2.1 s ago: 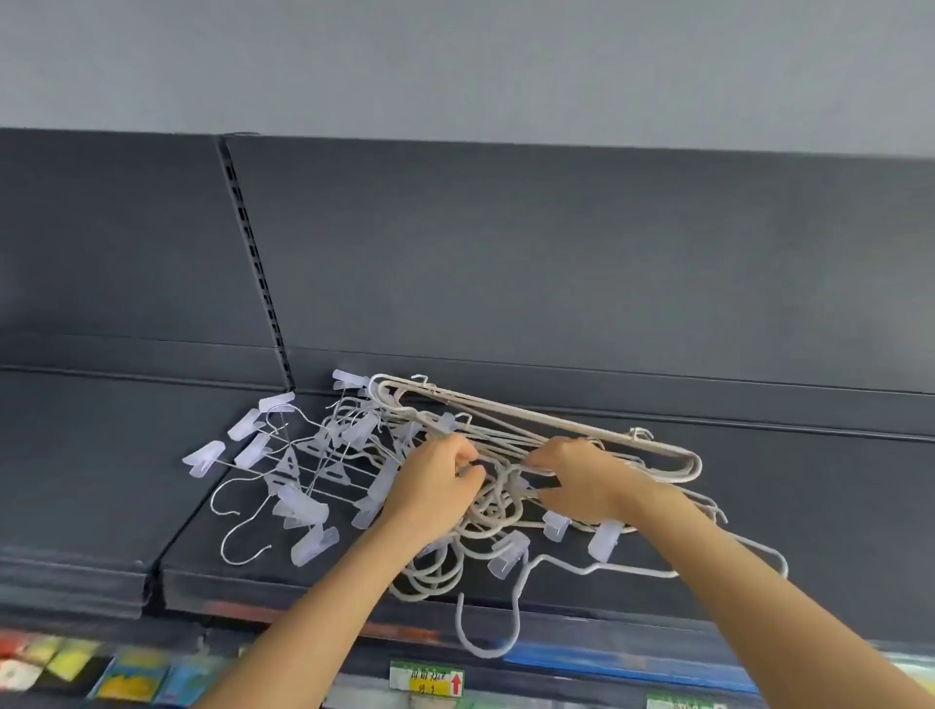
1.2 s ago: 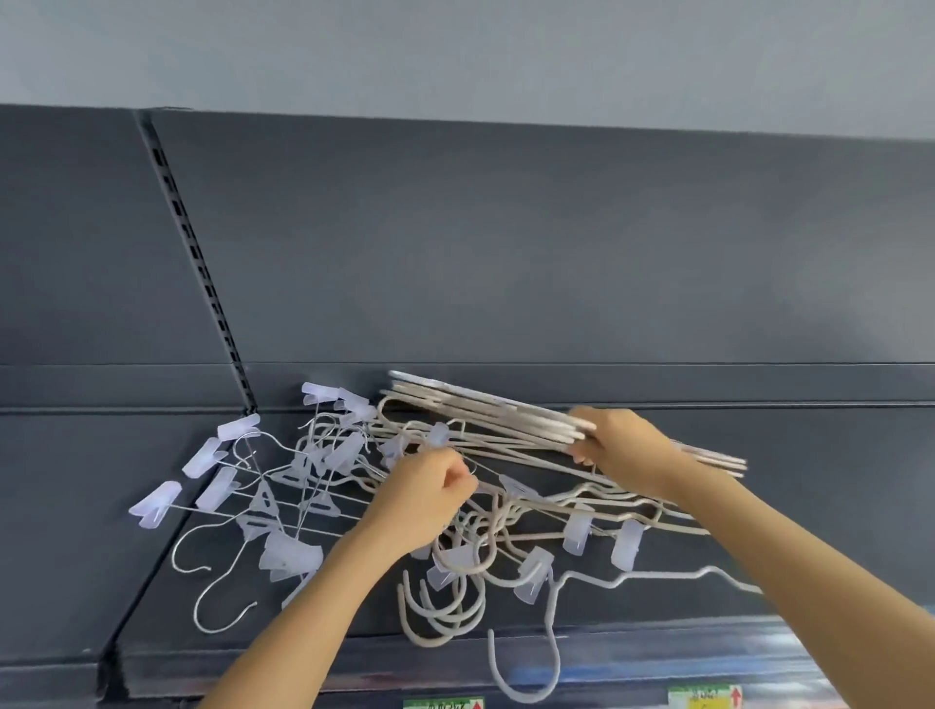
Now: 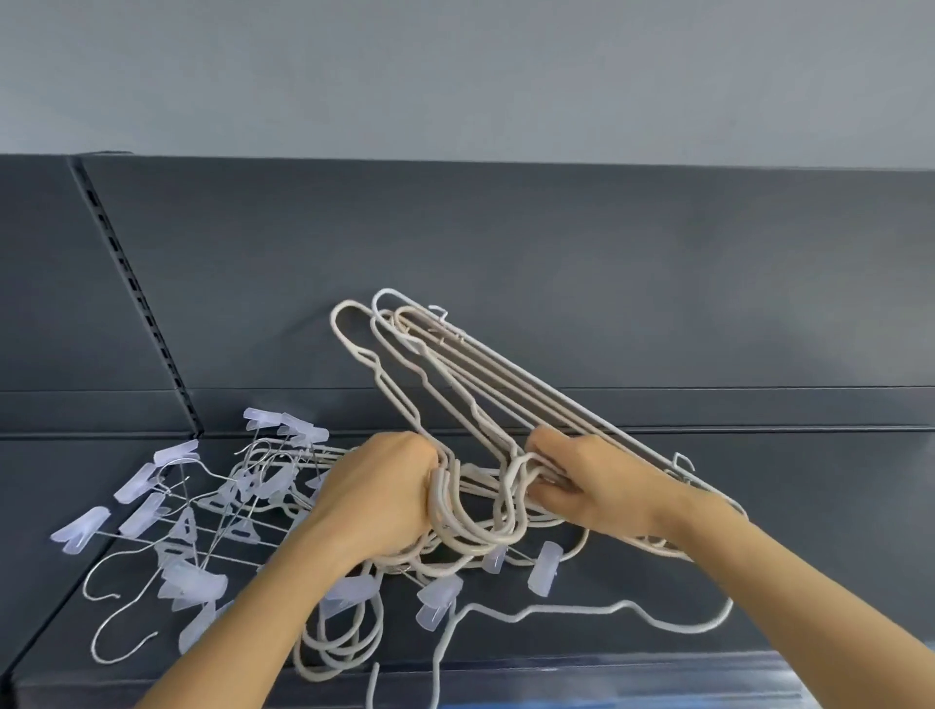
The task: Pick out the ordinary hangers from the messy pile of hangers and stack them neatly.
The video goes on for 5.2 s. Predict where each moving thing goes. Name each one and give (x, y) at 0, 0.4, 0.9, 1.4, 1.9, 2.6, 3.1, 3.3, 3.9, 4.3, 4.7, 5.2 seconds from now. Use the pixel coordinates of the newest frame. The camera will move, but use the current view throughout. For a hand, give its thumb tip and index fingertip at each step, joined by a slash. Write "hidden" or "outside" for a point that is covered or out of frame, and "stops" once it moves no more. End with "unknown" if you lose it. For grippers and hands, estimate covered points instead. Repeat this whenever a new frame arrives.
bunch of beige hangers: (519, 424) (523, 408) (520, 450) (576, 406) (729, 479) (808, 521) (787, 510) stops
single white hanger: (504, 596) (504, 596) (504, 596) (504, 596) (504, 596) (504, 596) (504, 596) (504, 596) (496, 592) (511, 535) (514, 531) (532, 541)
left hand: (423, 484)/(415, 503) (461, 462)/(438, 481) (437, 445)/(451, 459) (566, 569)/(550, 549) (581, 532)/(573, 516) (651, 533)/(648, 510) (591, 528)/(577, 520) (546, 531)/(532, 513) (379, 552)/(383, 527) (361, 531)/(373, 501) (381, 506)/(419, 492) (414, 517)/(425, 523)
right hand: (525, 489)/(539, 480) (539, 488)/(553, 488) (575, 500)/(572, 511) (609, 456)/(617, 468) (824, 541)/(785, 540) (835, 566)/(827, 558) (816, 502)/(759, 478) (651, 544)/(627, 523) (509, 634)/(495, 622) (487, 559)/(512, 575) (493, 554)/(468, 541) (484, 573)/(495, 559)

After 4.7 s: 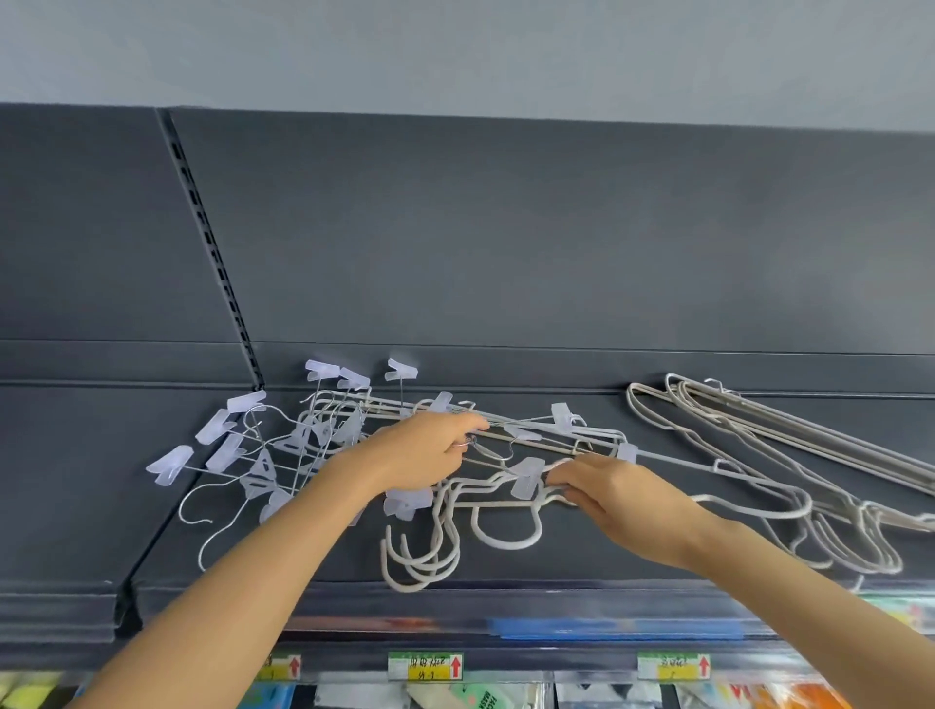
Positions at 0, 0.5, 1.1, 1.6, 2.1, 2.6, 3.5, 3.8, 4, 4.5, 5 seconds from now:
single white hanger: (577, 471) (594, 481) (599, 460) (586, 444) (584, 469) (584, 452) (585, 427) (591, 430) (610, 414) (675, 372) (826, 353)
wire hanger with clips: (522, 433) (534, 437) (508, 400) (508, 454) (503, 413) (503, 359) (410, 313) (415, 303) (419, 311) (497, 316) (572, 355)
wire hanger with clips: hidden hidden (472, 385) (476, 421) (474, 407) (457, 370) (407, 275) (400, 265) (423, 279) (455, 335) (515, 360)
left hand: (457, 445)/(488, 435) (485, 456)/(494, 463) (432, 382)/(445, 378) (446, 403)/(460, 411) (468, 400)/(457, 408) (439, 336)/(421, 370) (343, 310)/(368, 338) (344, 313)/(370, 335) (356, 310)/(377, 340) (428, 314)/(418, 351) (510, 364)/(485, 387)
right hand: (565, 486)/(539, 477) (555, 504)/(563, 493) (568, 464)/(579, 476) (574, 487)/(572, 483) (560, 483)/(547, 478) (606, 508)/(591, 496) (595, 435)/(569, 420) (580, 432)/(569, 429) (588, 416)/(588, 422) (682, 355)/(688, 360) (813, 346)/(818, 347)

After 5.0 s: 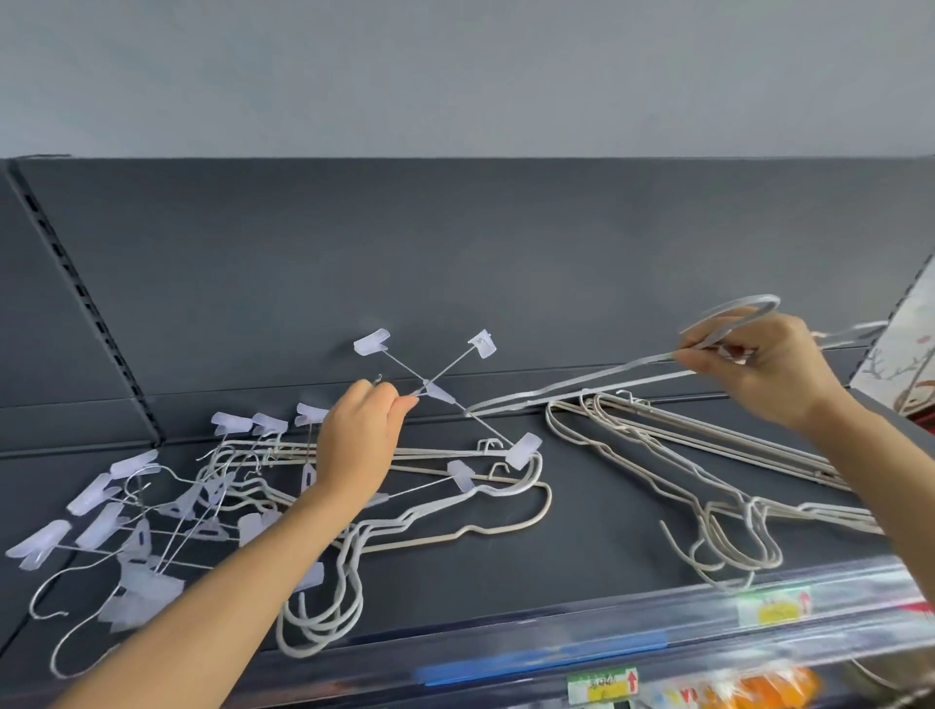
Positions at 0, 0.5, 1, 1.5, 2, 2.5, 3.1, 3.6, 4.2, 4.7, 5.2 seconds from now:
single white hanger: (687, 365) (763, 390) (756, 390) (774, 388) (778, 388) (826, 374) (750, 447) (710, 429) stops
wire hanger with clips: (438, 392) (483, 416) (489, 429) (499, 421) (485, 420) (497, 434) (522, 455) (518, 455) (485, 456) (451, 452) (451, 452)
wire hanger with clips: (409, 395) (444, 418) (456, 436) (463, 432) (449, 430) (457, 444) (465, 460) (456, 462) (456, 467) (435, 471) (429, 468)
left hand: (405, 399)/(379, 425) (457, 423)/(428, 446) (472, 396)/(450, 423) (475, 385)/(456, 417) (452, 382)/(435, 417) (468, 394)/(449, 427) (502, 435)/(473, 462) (496, 472)/(470, 479) (405, 483)/(373, 478) (257, 538)/(252, 519) (225, 564)/(210, 561)
right hand: (676, 360)/(680, 360) (762, 376)/(766, 379) (757, 388)/(759, 391) (771, 390)/(771, 390) (782, 389)/(782, 392) (791, 400)/(787, 397) (747, 471)/(728, 460) (704, 450)/(677, 444) (510, 461)/(501, 468) (360, 505)/(379, 507) (355, 519)/(359, 485)

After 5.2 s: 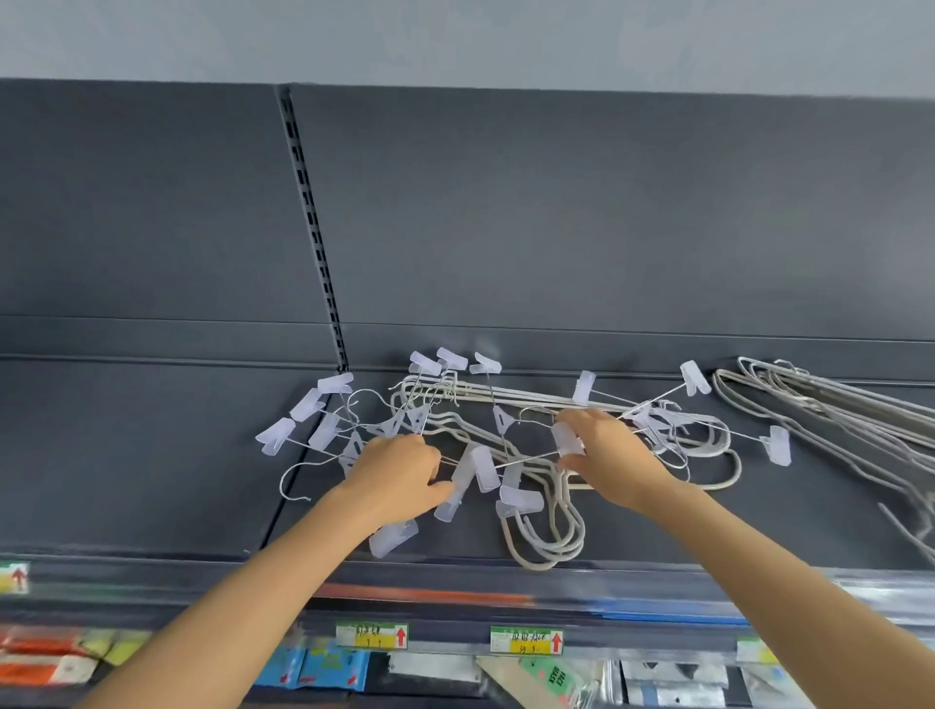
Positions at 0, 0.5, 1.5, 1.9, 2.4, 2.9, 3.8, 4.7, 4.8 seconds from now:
small bunch of white hangers: (555, 431) (555, 431) (555, 431) (555, 431) (560, 432) (574, 413) (619, 374) (751, 362) (781, 367)
wire hanger with clips: (675, 418) (675, 418) (675, 418) (675, 418) (675, 418) (675, 418) hidden (664, 385) (664, 387)
wire hanger with clips: (640, 418) (604, 427) (588, 404) (513, 370) (471, 373) (456, 391) (477, 365) stops
wire hanger with clips: (503, 420) (503, 420) (503, 420) (503, 420) (503, 420) (503, 420) (497, 365) (508, 348) (517, 360)
left hand: (451, 479)/(430, 475) (573, 450)/(565, 418) (572, 404)/(575, 402) (519, 362)/(519, 371) (437, 372)/(444, 374) (436, 396)/(429, 379) (481, 366)/(512, 366) (509, 336)/(502, 353) (525, 349)/(519, 359)
right hand: (561, 457)/(559, 426) (633, 436)/(607, 423) (635, 466)/(606, 448) (613, 470)/(598, 451) (593, 468)/(592, 471) (612, 436)/(608, 444) (657, 369)/(664, 384) (804, 347)/(791, 362) (825, 346)/(811, 356)

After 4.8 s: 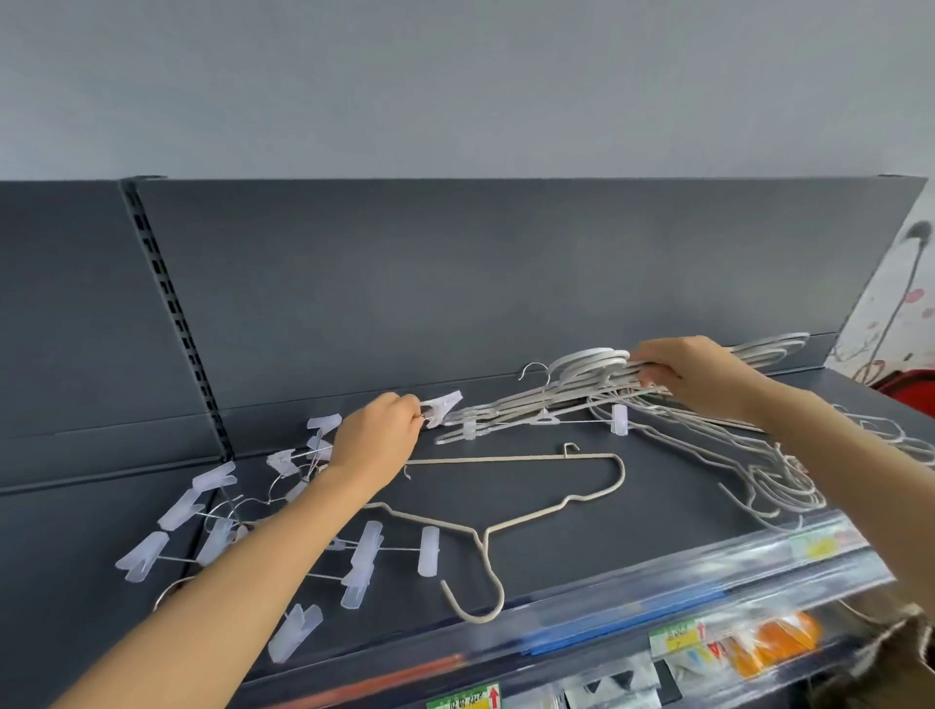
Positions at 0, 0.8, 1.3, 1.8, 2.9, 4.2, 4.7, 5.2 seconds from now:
small bunch of white hangers: (621, 389) (719, 367) (800, 388) (769, 414) stops
single beige hanger: (479, 497) (479, 497) (479, 497) (479, 497) (495, 497) (528, 431) (576, 409) (697, 358)
wire hanger with clips: (544, 420) (549, 416) (563, 430) stops
wire hanger with clips: (373, 436) (371, 462) (371, 462) (371, 462) (371, 462) hidden hidden hidden
wire hanger with clips: (409, 420) (464, 466) stops
small bent wire hooks: hidden hidden hidden hidden hidden (427, 531) (467, 500) (574, 391)
left hand: (414, 408)/(410, 419) (574, 433)/(562, 402) (695, 435)/(675, 391) (690, 442)/(664, 408) (502, 542)/(479, 492) (482, 484)/(450, 432) (505, 452)/(472, 405) (586, 405)/(560, 339)
right hand: (646, 368)/(639, 377) (757, 367)/(755, 376) (829, 398)/(822, 401) (800, 439)/(786, 440) (543, 522)/(525, 508) (571, 389)/(572, 407) (617, 368)/(623, 384) (730, 342)/(734, 356)

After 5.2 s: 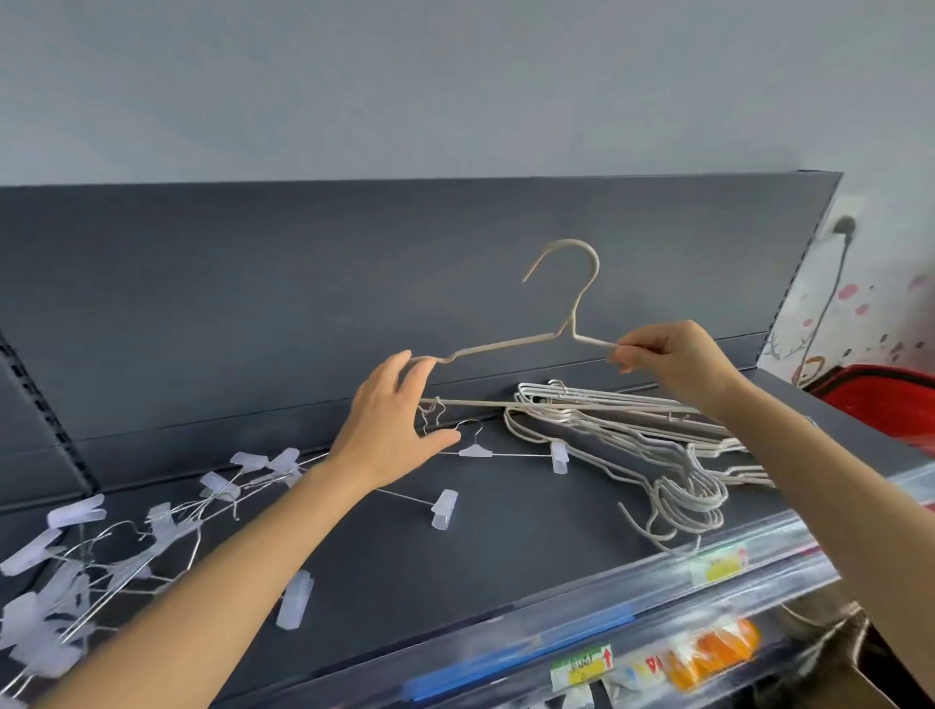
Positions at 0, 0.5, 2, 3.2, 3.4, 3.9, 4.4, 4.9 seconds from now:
bunch of beige hangers: (672, 446) (672, 446) (672, 446) (672, 446) (663, 452) (659, 452) (673, 431) (699, 415)
small bunch of white hangers: (679, 427) (679, 427) (679, 427) (679, 427) (682, 433) (676, 434) (688, 413) (720, 388)
single beige hanger: (573, 373) (736, 357) (710, 380) (693, 426) (697, 424) (690, 424) (705, 400) (743, 369)
small bent wire hooks: (431, 415) (597, 386) (511, 437) (483, 476) stops
left hand: (457, 428)/(431, 355) (595, 410)/(573, 350) (523, 411)/(530, 424) (638, 455)/(624, 459) (637, 455)/(628, 472) (621, 461)/(619, 462) (610, 434)/(612, 363) (697, 389)/(692, 320)
right hand: (611, 353)/(613, 370) (761, 358)/(756, 361) (731, 389)/(734, 392) (718, 495)/(707, 469) (717, 474)/(720, 470) (713, 480)/(701, 471) (734, 453)/(744, 427) (762, 406)/(714, 385)

